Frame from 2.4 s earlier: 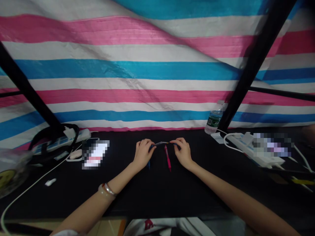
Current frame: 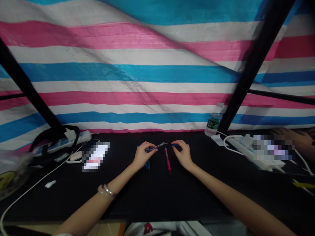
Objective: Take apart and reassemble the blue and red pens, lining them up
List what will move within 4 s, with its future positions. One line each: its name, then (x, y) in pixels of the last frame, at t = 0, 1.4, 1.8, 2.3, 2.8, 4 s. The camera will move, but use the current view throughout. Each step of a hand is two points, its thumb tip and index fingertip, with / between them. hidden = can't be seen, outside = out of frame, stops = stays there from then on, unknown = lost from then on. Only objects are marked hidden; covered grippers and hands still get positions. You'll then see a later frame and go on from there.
right hand: (174, 146)/(172, 145) (167, 152)/(164, 150) (175, 146)/(173, 145) (173, 143)/(177, 153) (174, 144)/(178, 151) (170, 145)/(175, 153)

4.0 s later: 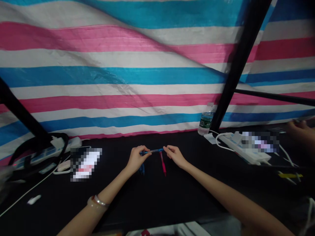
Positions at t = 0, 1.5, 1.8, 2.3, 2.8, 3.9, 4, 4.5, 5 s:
blue pen: (153, 151) (147, 157) (147, 156) (144, 158) (148, 157) (153, 156) (154, 156) (159, 152) (159, 162)
left hand: (151, 153)/(150, 153) (145, 145)/(144, 141) (144, 144)/(141, 138) (143, 143)/(141, 141) (146, 145)/(144, 141) (152, 146)/(150, 140) (152, 146)/(150, 139) (152, 153)/(156, 146) (157, 163)/(162, 163)
right hand: (164, 147)/(169, 155) (164, 152)/(161, 152) (163, 152)/(161, 152) (162, 151)/(160, 152) (163, 151)/(160, 151) (163, 152)/(162, 155) (160, 157)/(161, 162) (159, 161)/(165, 167) (162, 159)/(162, 159)

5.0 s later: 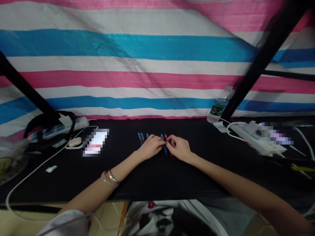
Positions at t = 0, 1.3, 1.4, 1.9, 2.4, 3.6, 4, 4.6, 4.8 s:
blue pen: (148, 138) (148, 138) (148, 138) (148, 138) (149, 148) (152, 130) (150, 130) (158, 130) (160, 132)
left hand: (163, 146)/(168, 146) (166, 148)/(171, 143) (167, 148)/(170, 143) (168, 148)/(170, 139) (151, 136)/(148, 136) (153, 131)/(151, 135) (150, 127)/(148, 130) (153, 129)/(153, 130) (156, 131)/(157, 132)
right hand: (168, 143)/(168, 142) (170, 140)/(168, 136) (170, 140)/(168, 136) (171, 139)/(168, 135) (170, 139)/(169, 135) (170, 140)/(168, 135) (169, 140)/(168, 136) (175, 130)/(170, 134) (174, 130)/(172, 137)

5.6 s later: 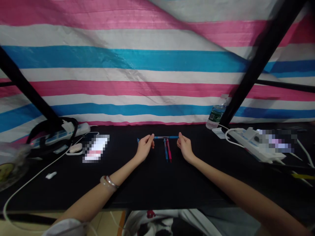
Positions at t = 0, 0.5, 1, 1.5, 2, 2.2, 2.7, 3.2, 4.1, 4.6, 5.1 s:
blue pen: (163, 138) (163, 137) (163, 137) (162, 138) (162, 137) (162, 137) (162, 138) (161, 139) (162, 139) (154, 133) (151, 131)
left hand: (154, 135)/(154, 144) (153, 134)/(153, 144) (154, 134)/(153, 143) (153, 134)/(153, 144) (152, 134)/(153, 143) (152, 134)/(152, 143) (152, 134)/(151, 142) (151, 134)/(151, 141) (150, 133)/(149, 143) (148, 133)/(149, 139) (146, 132)/(148, 138)
right hand: (180, 133)/(182, 143) (179, 134)/(178, 144) (179, 135)/(176, 143) (179, 135)/(176, 142) (178, 136)/(175, 142) (177, 136)/(174, 141) (174, 138)/(172, 137) (172, 140)/(168, 139) (174, 142)/(170, 138) (179, 137)/(178, 132) (178, 136)/(179, 132)

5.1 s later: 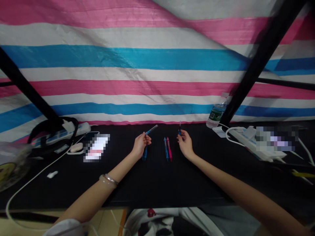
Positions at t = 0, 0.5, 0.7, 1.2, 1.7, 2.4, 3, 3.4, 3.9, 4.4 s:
blue pen: (151, 130) (152, 131) (153, 131) (156, 137) (157, 136) (157, 135) (158, 135) (158, 135) (157, 134) (161, 137)
right hand: (178, 135)/(179, 131) (178, 135)/(179, 131) (178, 135)/(179, 131) (178, 138)/(175, 133) (177, 139)/(173, 136) (179, 139)/(175, 135) (178, 140)/(174, 136) (177, 140)/(173, 137) (176, 140)/(174, 138) (174, 141)/(171, 139)

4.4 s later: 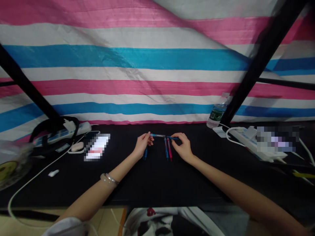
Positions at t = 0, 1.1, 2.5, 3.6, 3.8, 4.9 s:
blue pen: (161, 136) (161, 138) (159, 136) (158, 138) (156, 138) (153, 143)
left hand: (151, 132)/(152, 138) (152, 132)/(152, 138) (148, 131)/(149, 137) (147, 131)/(149, 136) (151, 132)/(149, 129) (153, 134)/(152, 129)
right hand: (174, 140)/(171, 138) (171, 139)/(169, 142) (173, 137)/(174, 146) (171, 139)/(174, 148) (166, 144)/(171, 152) (174, 136)/(171, 144)

